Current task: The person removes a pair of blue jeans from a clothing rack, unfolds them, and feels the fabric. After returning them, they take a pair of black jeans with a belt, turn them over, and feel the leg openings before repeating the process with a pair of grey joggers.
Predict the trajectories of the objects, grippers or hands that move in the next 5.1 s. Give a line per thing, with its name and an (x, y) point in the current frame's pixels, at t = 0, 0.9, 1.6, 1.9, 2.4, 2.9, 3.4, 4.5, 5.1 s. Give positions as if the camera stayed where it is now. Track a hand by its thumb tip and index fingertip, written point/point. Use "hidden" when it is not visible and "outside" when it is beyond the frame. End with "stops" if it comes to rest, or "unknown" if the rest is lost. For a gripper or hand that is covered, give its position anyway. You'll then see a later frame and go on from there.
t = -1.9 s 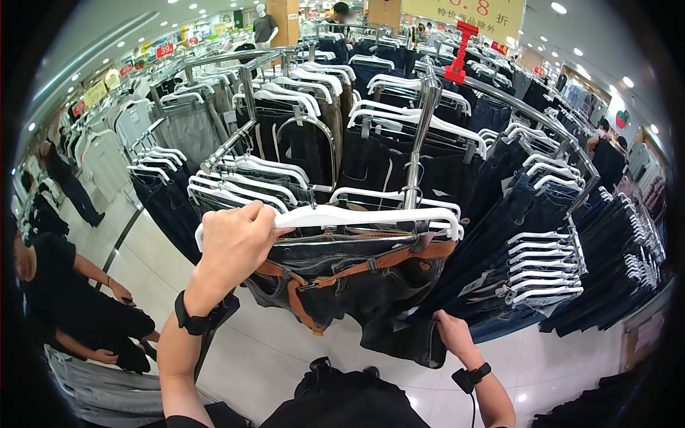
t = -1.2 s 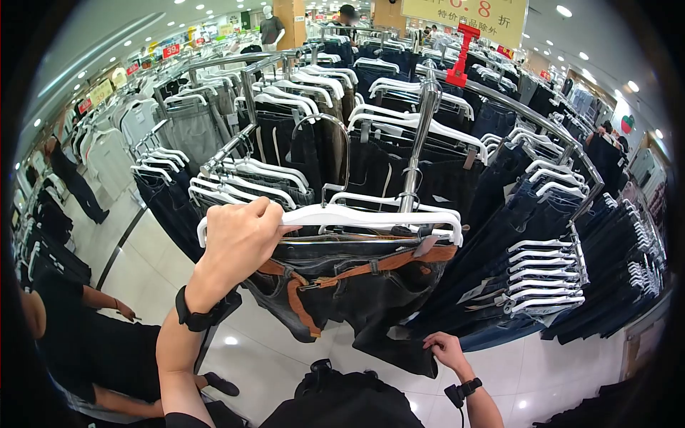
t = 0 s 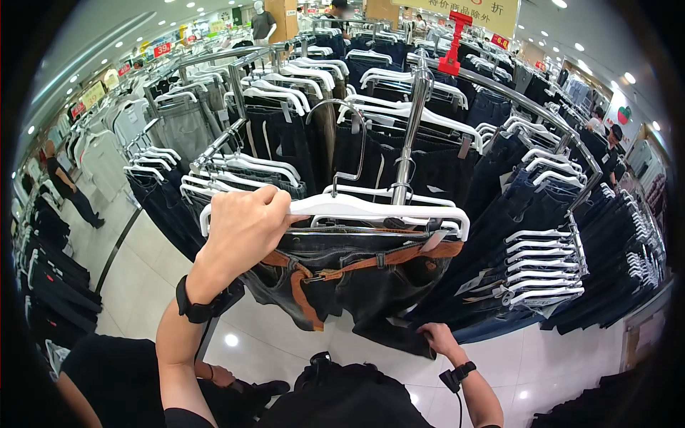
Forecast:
black jeans with brown belt on a white hanger: (349, 282) (361, 285) (373, 269) (381, 268) (375, 291) (365, 293) (361, 284) (366, 283) (366, 280)
left hand: (297, 214)/(274, 213) (322, 207)/(294, 204) (299, 272)/(296, 241) (314, 294)/(312, 277) (290, 330)/(289, 331) (290, 331)/(289, 335) (301, 317)/(304, 321) (318, 293)/(324, 293) (324, 290)/(339, 292)
right hand: (426, 335)/(419, 330) (426, 217)/(445, 214) (464, 193)/(476, 192) (486, 195)/(497, 191) (457, 238)/(466, 235) (427, 253)/(435, 251) (418, 252)/(426, 249) (360, 339)/(367, 323) (354, 328)/(366, 310)

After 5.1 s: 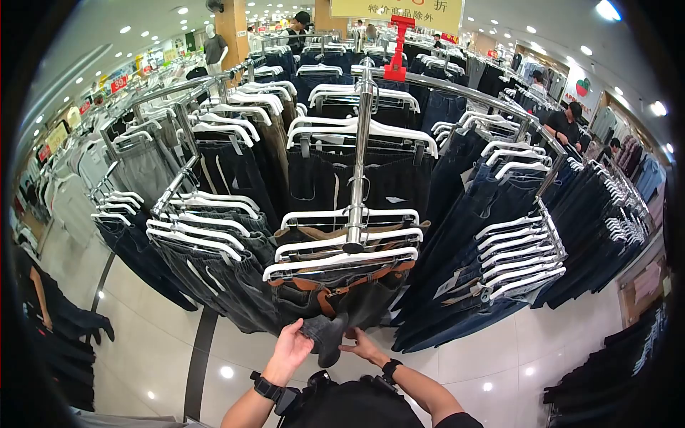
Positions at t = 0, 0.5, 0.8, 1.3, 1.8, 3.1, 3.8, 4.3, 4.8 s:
left hand: (299, 318)/(314, 317) (294, 316)/(308, 315) (293, 323)/(294, 322) (290, 341)/(293, 338) (290, 342)/(299, 348) (303, 338)/(307, 331) (301, 347)/(295, 343) (296, 343)/(298, 331) (299, 336)/(316, 335)
right hand: (338, 348)/(347, 328) (342, 350)/(340, 341) (345, 344)/(345, 342) (342, 344)/(341, 339) (337, 329)/(334, 324) (342, 336)/(348, 310) (343, 335)/(338, 336) (348, 335)/(339, 336) (353, 335)/(336, 335)

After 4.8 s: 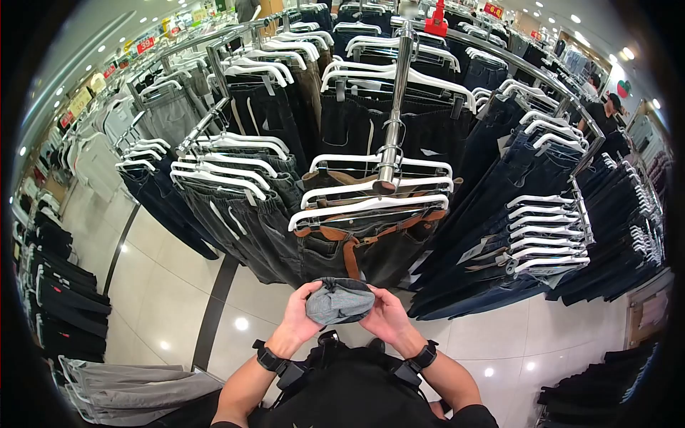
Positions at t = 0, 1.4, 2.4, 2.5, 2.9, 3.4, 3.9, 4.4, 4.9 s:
grey drawstring joggers on a white hanger: (240, 229) (240, 229) (240, 229) (240, 229) (237, 227) (221, 221) (187, 223) (173, 201) (181, 181)
left hand: (316, 282)/(334, 282) (331, 303)/(319, 311) (235, 206)/(227, 208) (213, 189)/(203, 189) (201, 183)/(199, 174) (184, 178)/(181, 174) (113, 150)/(110, 147) unknown
right hand: (373, 287)/(355, 284) (366, 305)/(370, 302) (360, 316)/(364, 314) (358, 316)/(362, 316) (347, 325)/(352, 324) (317, 331)/(322, 329) (251, 248)/(268, 205) (296, 302)/(297, 290) (370, 313)/(376, 305)

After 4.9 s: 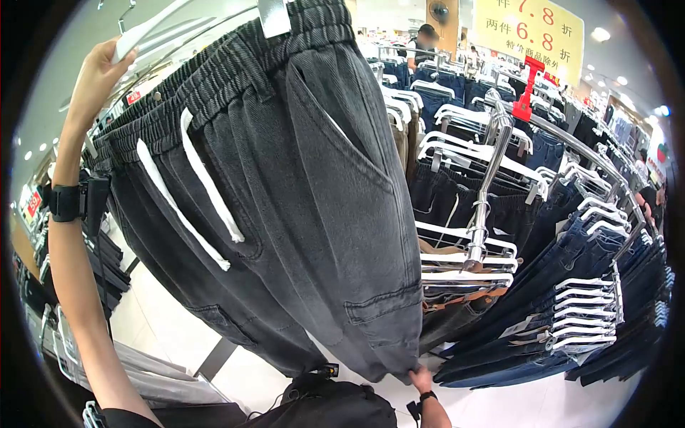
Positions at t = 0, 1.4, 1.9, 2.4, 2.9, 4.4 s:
grey drawstring joggers on a white hanger: (268, 209) (210, 265) (210, 272) (227, 264) (238, 264) (174, 305)
left hand: (134, 51)/(132, 45) (95, 159)/(88, 168) (96, 173)/(88, 180) (111, 164)/(101, 173) (117, 163)/(108, 167) (96, 133)/(100, 150)
right hand: (407, 372)/(413, 365) (299, 322)/(301, 305) (307, 305)/(301, 338) (333, 292)/(306, 325) (313, 344)/(334, 355) (346, 326)/(344, 320)

